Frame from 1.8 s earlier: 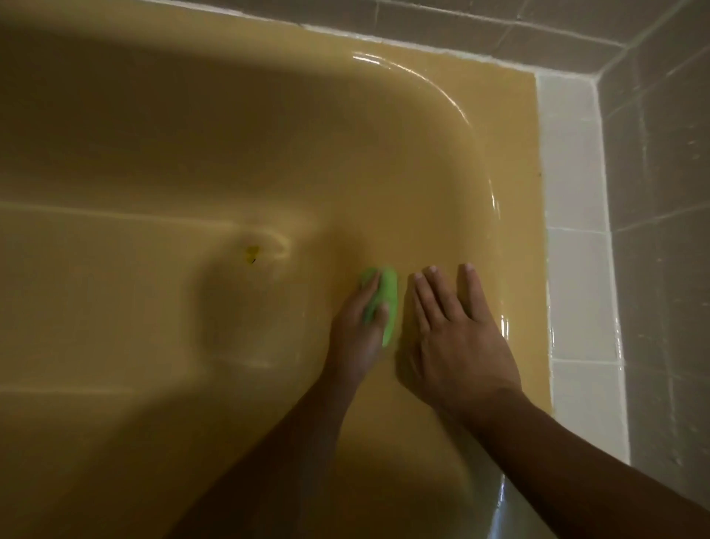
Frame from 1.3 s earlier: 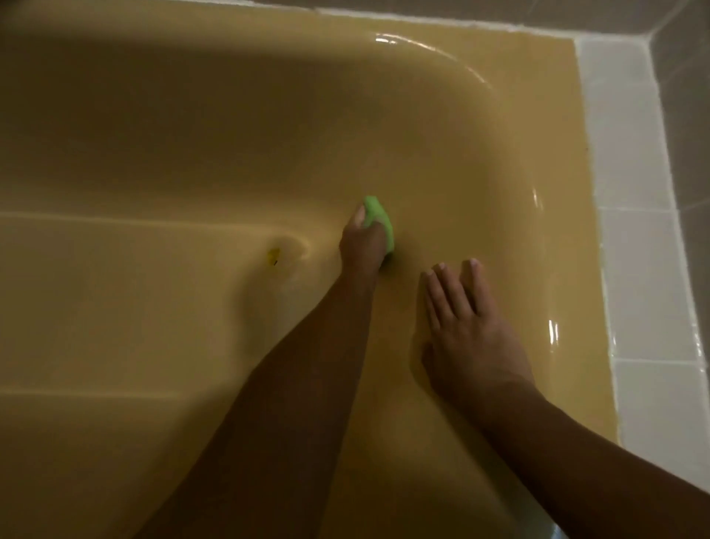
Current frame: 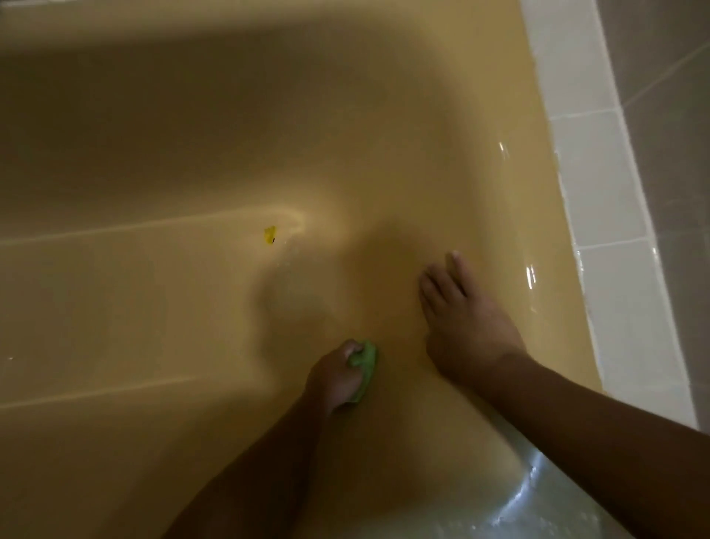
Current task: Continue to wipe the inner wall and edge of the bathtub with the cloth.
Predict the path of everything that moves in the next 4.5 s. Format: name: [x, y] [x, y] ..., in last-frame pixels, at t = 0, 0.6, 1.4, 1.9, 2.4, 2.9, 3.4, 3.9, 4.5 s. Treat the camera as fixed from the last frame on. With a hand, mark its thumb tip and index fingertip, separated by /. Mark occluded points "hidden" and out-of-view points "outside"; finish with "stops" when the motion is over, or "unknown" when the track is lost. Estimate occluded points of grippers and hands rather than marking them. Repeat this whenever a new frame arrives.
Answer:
green cleaning cloth: [362, 371] [463, 339] [277, 364] [284, 353] [287, 329] [304, 289] [279, 242] [274, 301] [276, 336]
left hand: [360, 371]/[365, 353] [465, 337]/[459, 301] [265, 356]/[255, 323] [279, 333]/[273, 311] [281, 316]/[274, 295] [259, 289]/[253, 267] [248, 285]/[245, 262] [237, 294]/[237, 268] [241, 299]/[239, 273]
right hand: [419, 327]/[412, 277] [507, 348]/[487, 290] [309, 351]/[308, 325] [291, 363]/[304, 322] [289, 333]/[294, 312] [295, 299]/[300, 270] [270, 252]/[275, 225] [269, 314]/[265, 287] [268, 350]/[266, 321]

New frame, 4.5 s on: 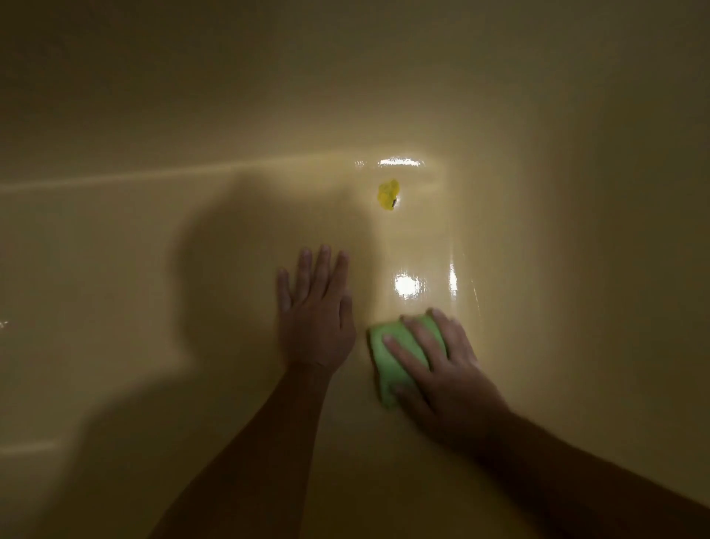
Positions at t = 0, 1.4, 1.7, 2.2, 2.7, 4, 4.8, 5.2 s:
green cleaning cloth: [407, 358] [350, 199] [339, 382] [309, 197] [292, 343] [229, 292] [194, 276] [182, 351]
left hand: [342, 294]/[337, 254] [309, 300]/[307, 263] [280, 322]/[272, 286] [269, 302]/[262, 265] [244, 321]/[234, 286] [186, 332]/[173, 295] [150, 329]/[132, 291] [129, 348]/[120, 310]
right hand: [396, 380]/[389, 332] [336, 217]/[342, 170] [331, 411]/[319, 361] [296, 218]/[300, 172] [285, 369]/[272, 321] [218, 315]/[220, 266] [181, 303]/[185, 254] [177, 380]/[168, 334]

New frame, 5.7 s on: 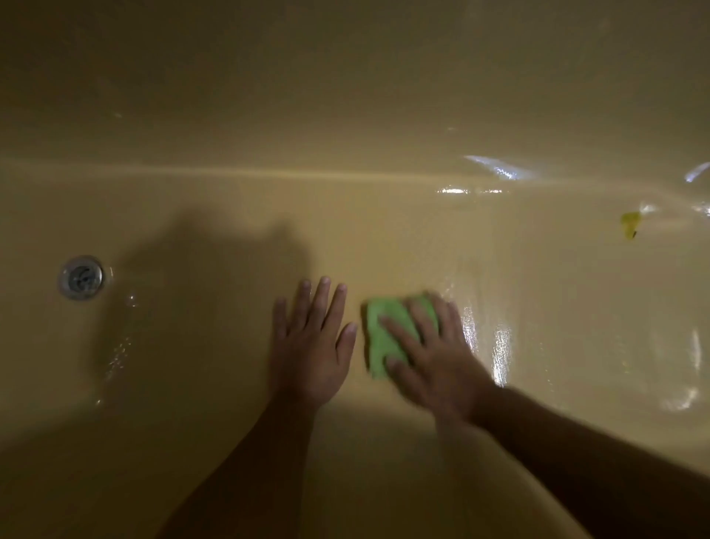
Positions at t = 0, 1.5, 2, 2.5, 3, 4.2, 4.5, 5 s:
green cleaning cloth: [401, 333] [466, 341] [549, 320] [612, 296] [424, 306] [312, 316] [295, 341] [285, 302]
left hand: [349, 327]/[336, 290] [397, 316]/[385, 280] [453, 322]/[450, 284] [455, 324]/[450, 282] [356, 328]/[354, 290] [259, 316]/[252, 280] [248, 321]/[241, 284] [234, 308]/[226, 273]
right hand: [391, 355]/[386, 316] [453, 361]/[452, 318] [529, 329]/[544, 299] [584, 297]/[612, 279] [413, 326]/[412, 286] [297, 339]/[302, 295] [286, 363]/[281, 321] [271, 324]/[274, 282]

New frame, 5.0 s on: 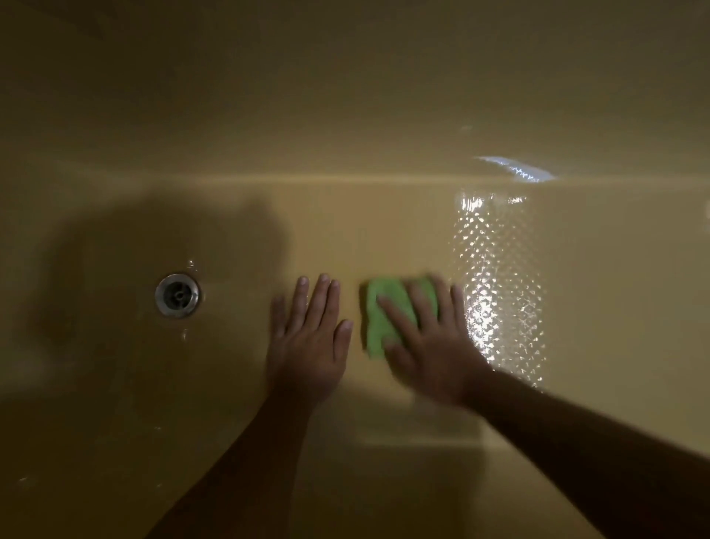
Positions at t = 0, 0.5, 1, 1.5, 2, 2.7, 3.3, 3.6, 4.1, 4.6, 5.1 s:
green cleaning cloth: [401, 316] [373, 231] [344, 386] [331, 214] [299, 370] [243, 389] [222, 292] [113, 422] [119, 343] [190, 235] [103, 376]
left hand: [343, 322]/[329, 286] [328, 327]/[315, 289] [294, 357]/[288, 317] [292, 337]/[289, 298] [247, 363]/[237, 321] [199, 388]/[180, 346] [194, 390]/[178, 339] [92, 412]/[96, 310] [72, 390]/[66, 276] [94, 384]/[66, 273] [38, 352]/[22, 283]
right hand: [388, 340]/[385, 295] [363, 255]/[358, 215] [330, 414]/[327, 363] [315, 235]/[320, 194] [287, 396]/[285, 348] [229, 421]/[230, 373] [203, 319]/[214, 280] [87, 446]/[102, 394] [90, 369]/[105, 326] [174, 260]/[183, 221] [88, 412]/[91, 360]

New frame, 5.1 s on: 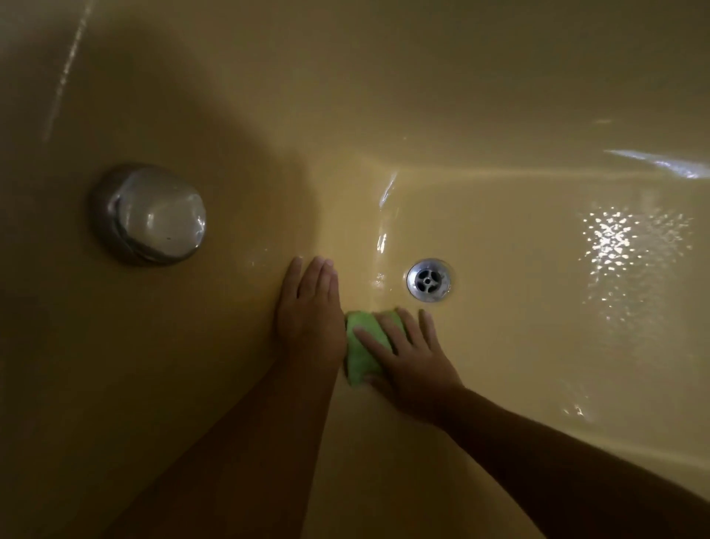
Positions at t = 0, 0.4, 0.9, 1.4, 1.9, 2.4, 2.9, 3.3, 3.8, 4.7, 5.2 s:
green cleaning cloth: [374, 347] [444, 342] hidden hidden hidden hidden hidden hidden hidden hidden hidden
left hand: [341, 319]/[332, 260] [413, 310]/[398, 300] unknown
right hand: [368, 376]/[362, 331] [441, 333]/[442, 319] unknown

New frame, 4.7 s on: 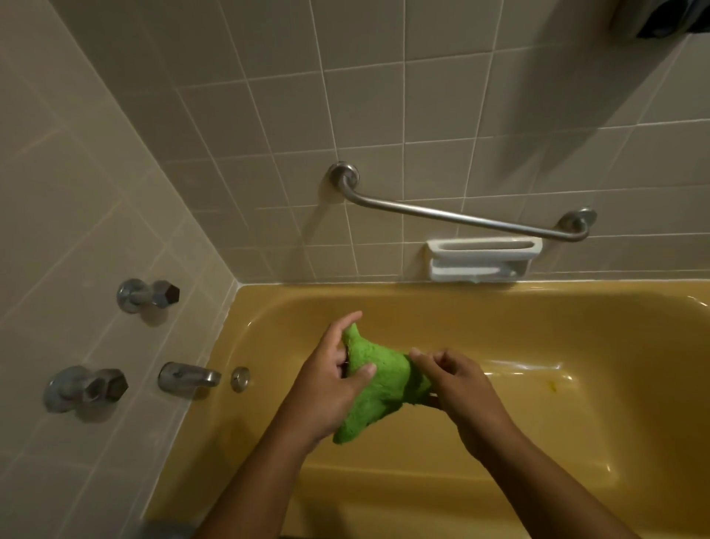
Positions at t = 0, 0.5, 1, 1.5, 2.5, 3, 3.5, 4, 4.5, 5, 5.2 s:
green cleaning cloth: [378, 380] [298, 384] [296, 390] [304, 392] [323, 379] [335, 378] [338, 392] [444, 456] outside outside outside
left hand: [373, 365]/[362, 310] [296, 364]/[278, 319] [288, 348]/[292, 324] [298, 405]/[303, 352] [303, 363]/[312, 347] [308, 340]/[316, 347] [320, 361]/[327, 327] [446, 425]/[440, 371] outside outside outside
right hand: [411, 349]/[416, 367] [341, 349]/[343, 359] [308, 385]/[317, 364] [313, 370]/[318, 370] [344, 362]/[356, 347] [369, 359]/[361, 349] [348, 389]/[404, 350] [472, 456]/[546, 432] outside outside outside

